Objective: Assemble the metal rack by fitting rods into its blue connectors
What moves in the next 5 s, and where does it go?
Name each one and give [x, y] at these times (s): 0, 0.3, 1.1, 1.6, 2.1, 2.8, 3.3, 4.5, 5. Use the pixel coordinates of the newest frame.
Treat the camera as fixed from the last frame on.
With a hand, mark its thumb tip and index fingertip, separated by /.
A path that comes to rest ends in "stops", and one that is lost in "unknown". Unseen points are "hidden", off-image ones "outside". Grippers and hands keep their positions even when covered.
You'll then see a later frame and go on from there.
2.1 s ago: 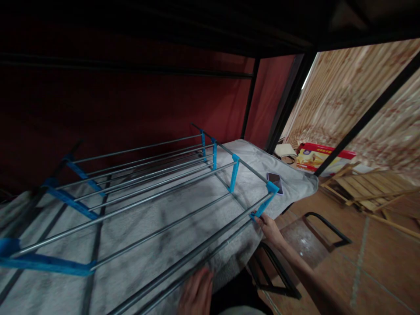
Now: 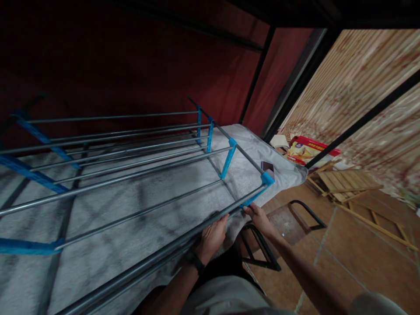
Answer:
metal rack with blue connectors: [144, 175] [144, 174] [143, 175] [142, 176] [146, 177] [147, 177] [148, 177] [153, 185] [163, 181]
left hand: [222, 223]/[228, 215] [221, 223]/[228, 216] [221, 224]/[228, 216] [219, 215]/[222, 209] [205, 190]/[209, 187] stops
right hand: [244, 208]/[245, 211] [244, 208]/[244, 210] [243, 210]/[244, 214] [246, 207]/[245, 206] [223, 182]/[221, 179] [222, 182]/[221, 181] stops

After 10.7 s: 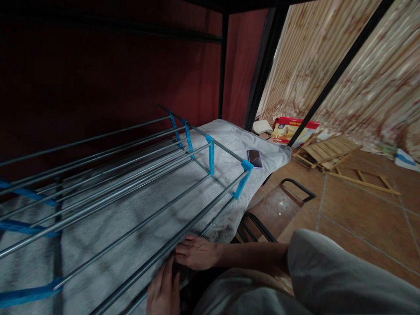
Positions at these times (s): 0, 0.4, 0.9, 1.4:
left hand: [172, 281]/[177, 260] [189, 247]/[192, 241] [192, 246]/[197, 237] [189, 248]/[198, 235]
right hand: [180, 263]/[179, 260] [237, 218]/[232, 216] [240, 202]/[235, 200] [238, 201]/[236, 200]

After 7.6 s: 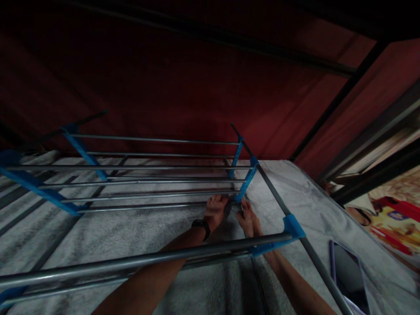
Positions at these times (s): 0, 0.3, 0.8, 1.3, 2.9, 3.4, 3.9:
metal rack with blue connectors: [167, 206] [167, 207] [167, 210] [168, 210] [168, 202] [166, 199] [162, 197]
left hand: [221, 206]/[228, 202] [223, 205]/[231, 200] [224, 204]/[232, 201] [226, 204]/[232, 202] [210, 192]/[208, 190] [207, 183]/[209, 180] [202, 187]/[207, 182]
right hand: [241, 213]/[241, 197] [240, 213]/[242, 198] [240, 213]/[241, 197] [240, 213]/[241, 198] [241, 212]/[237, 200] [242, 208]/[238, 202] [234, 200]/[231, 198]

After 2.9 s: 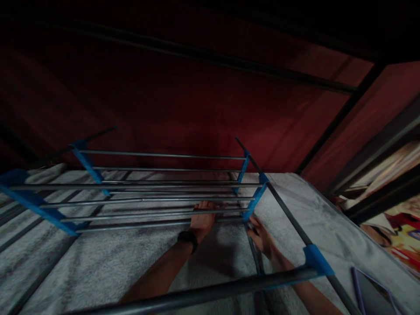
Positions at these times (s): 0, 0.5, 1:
left hand: [216, 208]/[214, 205] [213, 198]/[214, 194] [207, 201]/[212, 196]
right hand: [249, 231]/[245, 216] [251, 226]/[245, 219] [241, 217]/[239, 214]

